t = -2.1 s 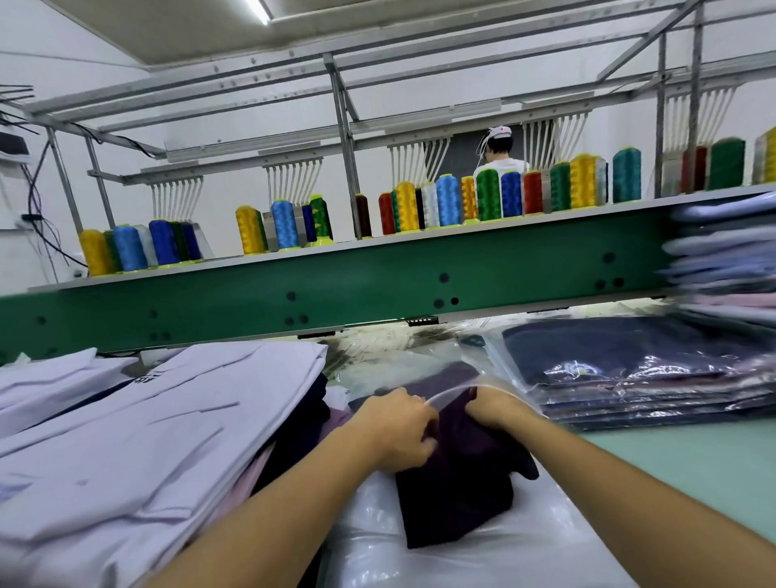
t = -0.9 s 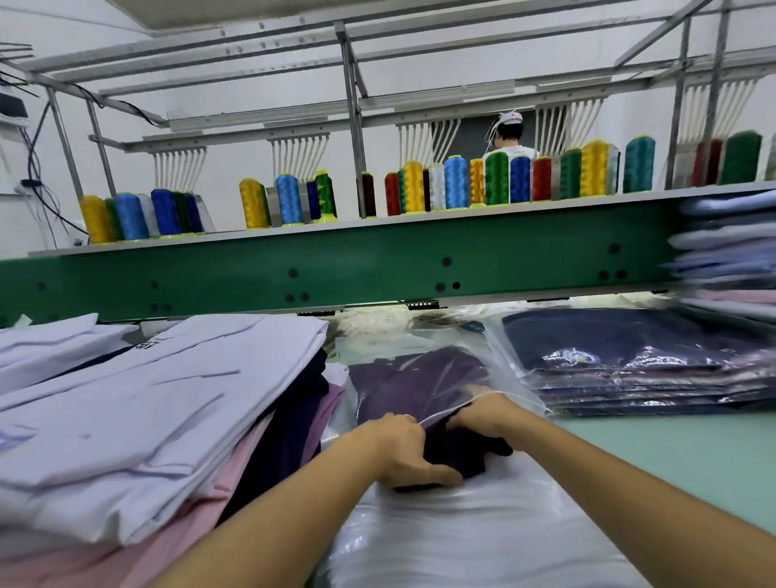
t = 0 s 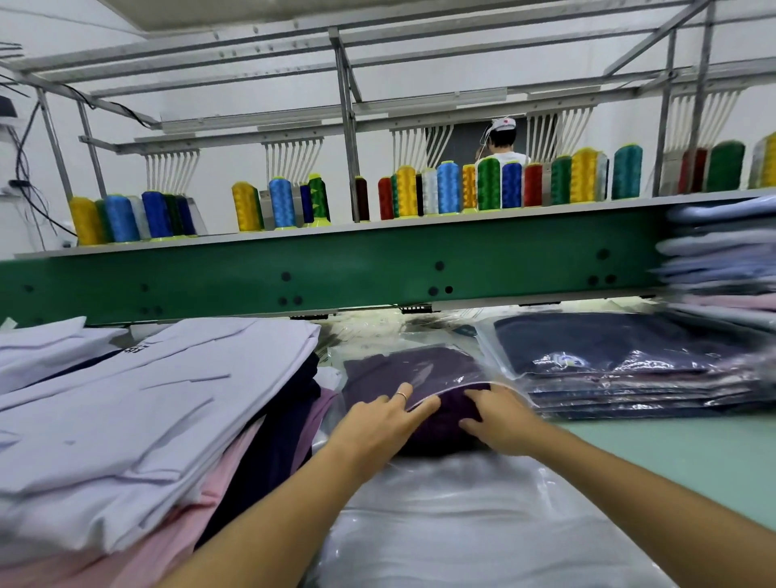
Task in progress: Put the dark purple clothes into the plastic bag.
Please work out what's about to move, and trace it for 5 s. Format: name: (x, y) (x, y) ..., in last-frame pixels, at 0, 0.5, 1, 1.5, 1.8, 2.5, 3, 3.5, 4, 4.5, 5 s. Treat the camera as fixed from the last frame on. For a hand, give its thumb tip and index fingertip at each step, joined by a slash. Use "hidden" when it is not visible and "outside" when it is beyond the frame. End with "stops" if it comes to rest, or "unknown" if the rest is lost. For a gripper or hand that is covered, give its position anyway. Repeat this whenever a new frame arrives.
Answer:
dark purple garment: (418, 398) (420, 400) (420, 396) (430, 429) (434, 424) (428, 428) (433, 439) (434, 429) (430, 424) (426, 426) (448, 416)
clear plastic zip bag: (418, 382) (420, 387) (420, 388) (430, 423) (434, 419) (428, 424) (433, 436) (434, 424) (430, 420) (426, 424) (448, 416)
left hand: (377, 430)/(427, 392) (360, 434)/(369, 421) (347, 440)/(366, 431) (345, 487)/(351, 494) (368, 431)/(367, 428) (413, 381)/(401, 362) (411, 373)/(371, 367) (420, 396)/(404, 383) (401, 446)/(367, 426) (369, 423)/(367, 434) (395, 438)/(395, 441)
right hand: (458, 420)/(461, 406) (501, 449)/(492, 391) (511, 410)/(497, 410) (534, 480)/(528, 492) (503, 427)/(502, 444) (417, 379)/(418, 357) (438, 367)/(462, 362) (436, 389)/(440, 369) (467, 456)/(462, 427) (456, 455)/(445, 430) (400, 453)/(401, 446)

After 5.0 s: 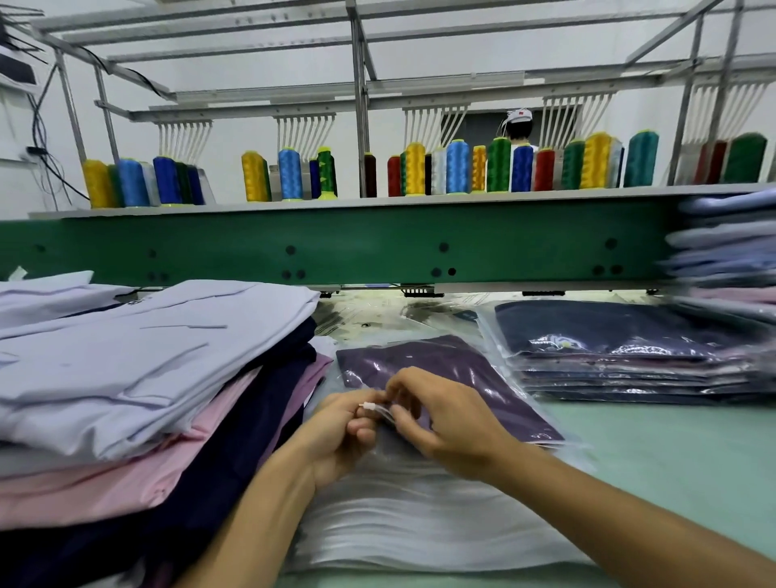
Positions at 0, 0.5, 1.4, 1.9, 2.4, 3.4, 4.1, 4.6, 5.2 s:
dark purple garment: (439, 378) (435, 372) (430, 376) (430, 374) (425, 372) (437, 251) (518, 252) (580, 323) (591, 325)
clear plastic zip bag: (439, 378) (435, 372) (430, 374) (430, 371) (422, 366) (437, 251) (518, 252) (576, 323) (588, 324)
left hand: (386, 399)/(385, 401) (379, 388)/(365, 394) (341, 381)/(333, 375) (337, 374)/(336, 369) (402, 335)/(393, 372) (406, 202)/(416, 190) (454, 209)/(460, 194) (494, 304)/(501, 297) (565, 308)/(541, 298)
right hand: (389, 408)/(390, 403) (386, 397)/(390, 401) (513, 377)/(525, 376) (526, 373)/(541, 373) (506, 360)/(522, 359) (462, 317)/(455, 330) (578, 275)/(592, 268) (666, 314)/(663, 300) (631, 313)/(638, 305)

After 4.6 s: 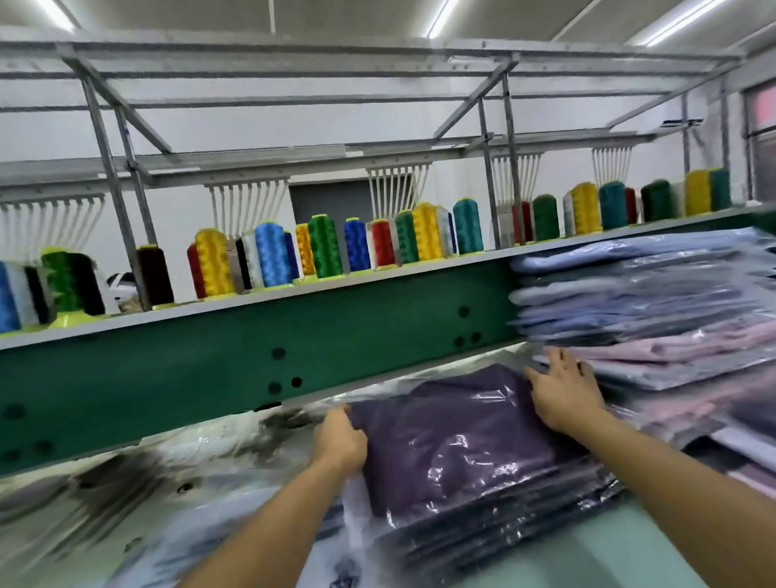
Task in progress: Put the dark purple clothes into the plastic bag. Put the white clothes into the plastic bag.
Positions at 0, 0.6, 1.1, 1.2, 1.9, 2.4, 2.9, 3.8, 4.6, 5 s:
dark purple garment: (455, 436) (468, 423) (455, 426) (457, 431) (481, 435) stops
clear plastic zip bag: (451, 436) (465, 423) (452, 426) (453, 431) (481, 435) stops
clear plastic zip bag: (206, 546) (206, 546) (206, 546) (206, 546) (206, 546) outside outside outside outside outside
left hand: (348, 434)/(356, 419) (435, 411)/(408, 396) (413, 426)/(391, 415) (397, 427)/(380, 421) (286, 503)/(281, 489) outside outside outside outside outside
right hand: (535, 390)/(527, 371) (502, 390)/(506, 375) (516, 394)/(512, 383) (522, 391)/(517, 384) (337, 503)/(339, 501) outside outside outside outside (438, 585)/(417, 577)

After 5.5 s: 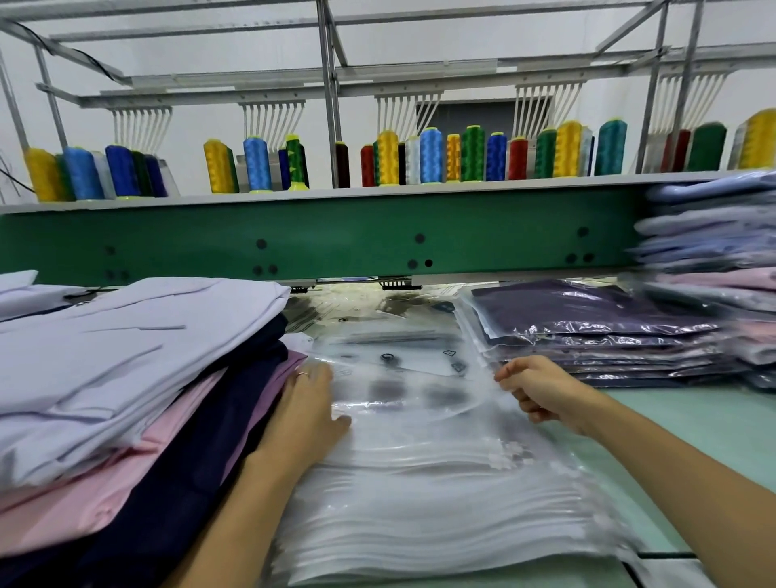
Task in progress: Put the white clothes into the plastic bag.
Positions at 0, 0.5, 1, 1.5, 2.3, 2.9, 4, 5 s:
clear plastic zip bag: (406, 386) (403, 387) (405, 388) (398, 391) (395, 389) (371, 382) (358, 356) (358, 356)
white folded shirt: (115, 358) (115, 358) (115, 358) (115, 358) (115, 358) (115, 358) (145, 346) (236, 336)
left hand: (347, 405)/(337, 384) (387, 413)/(342, 416) (351, 387)/(356, 387) (317, 419)/(366, 363) (348, 419)/(375, 405) (344, 389)/(344, 361) (181, 285)/(152, 301) (134, 277)/(126, 248)
right hand: (509, 388)/(501, 387) (443, 410)/(454, 411) (468, 391)/(461, 385) (492, 399)/(432, 361) (477, 395)/(436, 390) (392, 370)/(398, 378) (174, 278)/(152, 289) (213, 281)/(216, 300)

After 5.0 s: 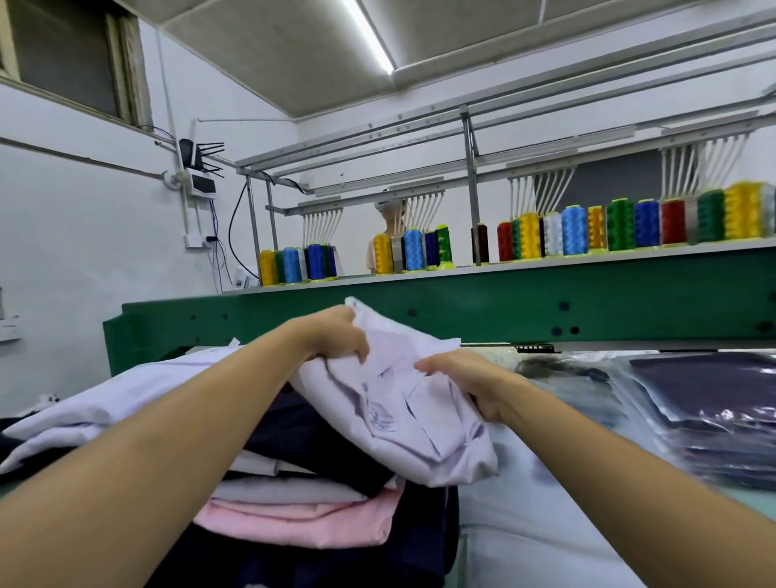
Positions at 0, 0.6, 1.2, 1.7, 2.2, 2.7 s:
clear plastic zip bag: (552, 424) (552, 424) (554, 453) (553, 432) (550, 388) (564, 395)
white folded shirt: (394, 394) (541, 373) (619, 412) (609, 413) (624, 439) (653, 437)
left hand: (372, 356)/(360, 333) (584, 333)/(588, 359) (513, 454)/(539, 456) (516, 424)/(514, 387) (531, 368)/(536, 367) (506, 366)/(539, 340)
right hand: (418, 359)/(415, 372) (556, 339)/(556, 345) (622, 388)/(634, 392) (632, 395)/(642, 402) (654, 424)/(673, 432) (671, 417)/(699, 414)

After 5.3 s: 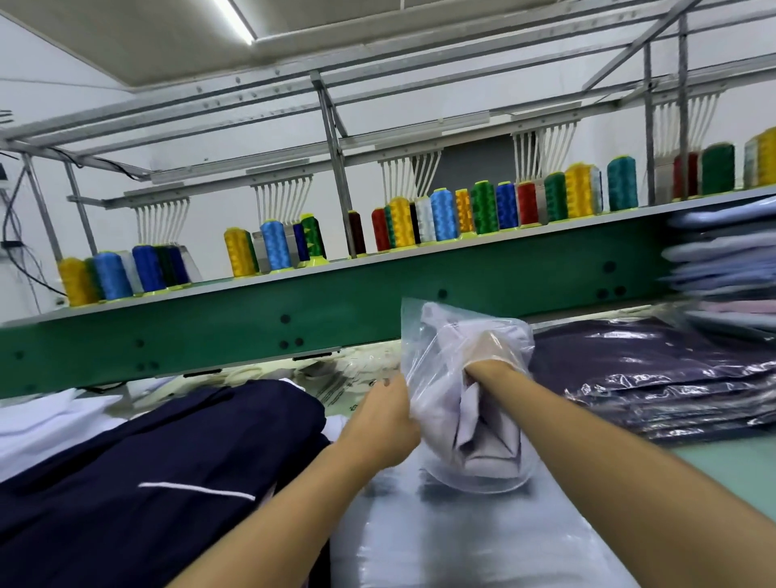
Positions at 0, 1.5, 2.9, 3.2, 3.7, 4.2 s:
clear plastic zip bag: (463, 394) (447, 442) (460, 468) (459, 459) (454, 467) (458, 468)
white folded shirt: (469, 394) (448, 446) (460, 468) (459, 459) (454, 467) (458, 468)
left hand: (403, 420)/(408, 409) (403, 512)/(401, 490) (377, 576)/(380, 570) (372, 517)/(377, 530) (426, 410)/(419, 392) (434, 405)/(405, 395)
right hand: (467, 368)/(470, 368) (536, 496)/(536, 489) (597, 518)/(592, 543) (567, 491)/(589, 502) (450, 404)/(445, 383) (441, 404)/(456, 383)

